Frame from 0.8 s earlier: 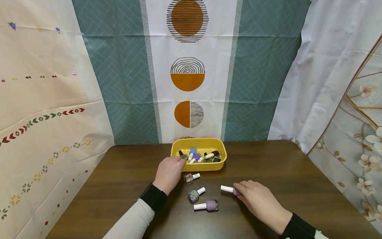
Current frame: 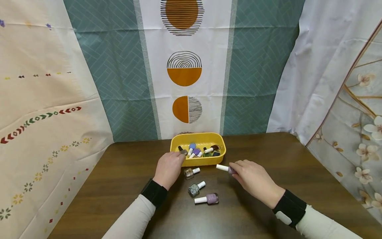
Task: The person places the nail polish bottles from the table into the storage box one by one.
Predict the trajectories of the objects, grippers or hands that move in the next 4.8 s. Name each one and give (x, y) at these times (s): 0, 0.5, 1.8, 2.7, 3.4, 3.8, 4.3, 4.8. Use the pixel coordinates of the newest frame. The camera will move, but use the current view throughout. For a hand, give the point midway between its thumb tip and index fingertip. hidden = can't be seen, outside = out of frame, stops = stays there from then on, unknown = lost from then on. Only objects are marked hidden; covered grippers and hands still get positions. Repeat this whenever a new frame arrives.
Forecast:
mauve nail polish bottle with white cap: (227, 169) (222, 156) (212, 144) (211, 144) (210, 145) (210, 144) hidden hidden
right hand: (230, 173) (224, 161) (214, 149) (212, 149) (211, 150) (212, 150) (208, 145) (209, 147)

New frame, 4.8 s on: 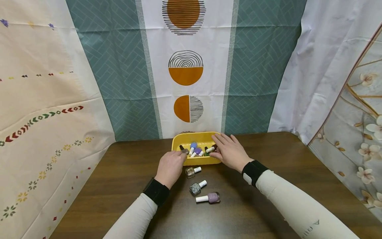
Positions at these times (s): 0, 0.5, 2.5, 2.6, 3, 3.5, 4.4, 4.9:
right hand: (210, 146) (211, 153) (207, 183) (206, 185) (204, 193) (203, 200) stops

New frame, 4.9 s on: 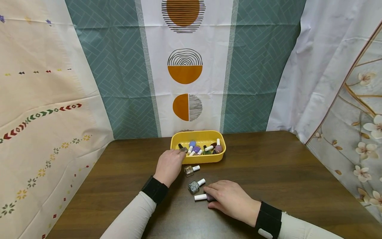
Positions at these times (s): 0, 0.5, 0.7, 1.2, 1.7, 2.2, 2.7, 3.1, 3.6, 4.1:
mauve nail polish bottle with white cap: (207, 197) (207, 196) (206, 197) (206, 196) (207, 197) (207, 191) (209, 180) (211, 168) (210, 153) (208, 146)
right hand: (204, 199) (205, 199) (205, 199) (205, 198) (205, 199) (207, 193) (208, 182) (211, 171) (210, 158) (209, 152)

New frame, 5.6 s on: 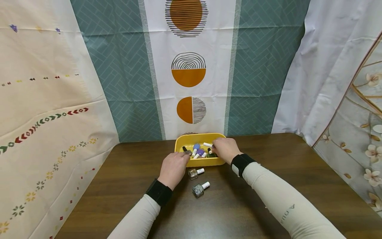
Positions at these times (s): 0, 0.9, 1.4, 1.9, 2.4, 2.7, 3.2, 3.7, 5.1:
mauve nail polish bottle with white cap: (212, 146) hidden hidden hidden hidden (217, 154) stops
right hand: (212, 150) (211, 148) (209, 149) (207, 154) (205, 164) (206, 169) (203, 178) (201, 185) (194, 194)

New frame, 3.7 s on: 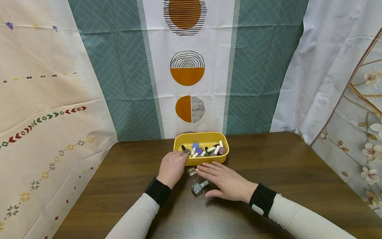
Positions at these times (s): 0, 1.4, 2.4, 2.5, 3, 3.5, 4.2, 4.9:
right hand: (199, 184) (193, 192) stops

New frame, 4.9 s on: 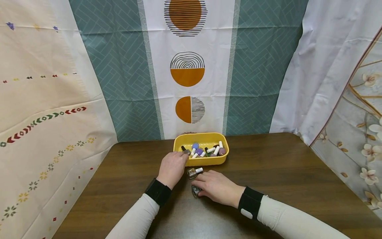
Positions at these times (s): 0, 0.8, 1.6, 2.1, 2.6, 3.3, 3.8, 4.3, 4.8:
blue-grey glitter nail polish bottle: (197, 191) (198, 180) (200, 170) (202, 160) (205, 151) (204, 145) stops
right hand: (193, 191) (194, 181) (197, 171) (199, 162) (202, 154) (202, 147) stops

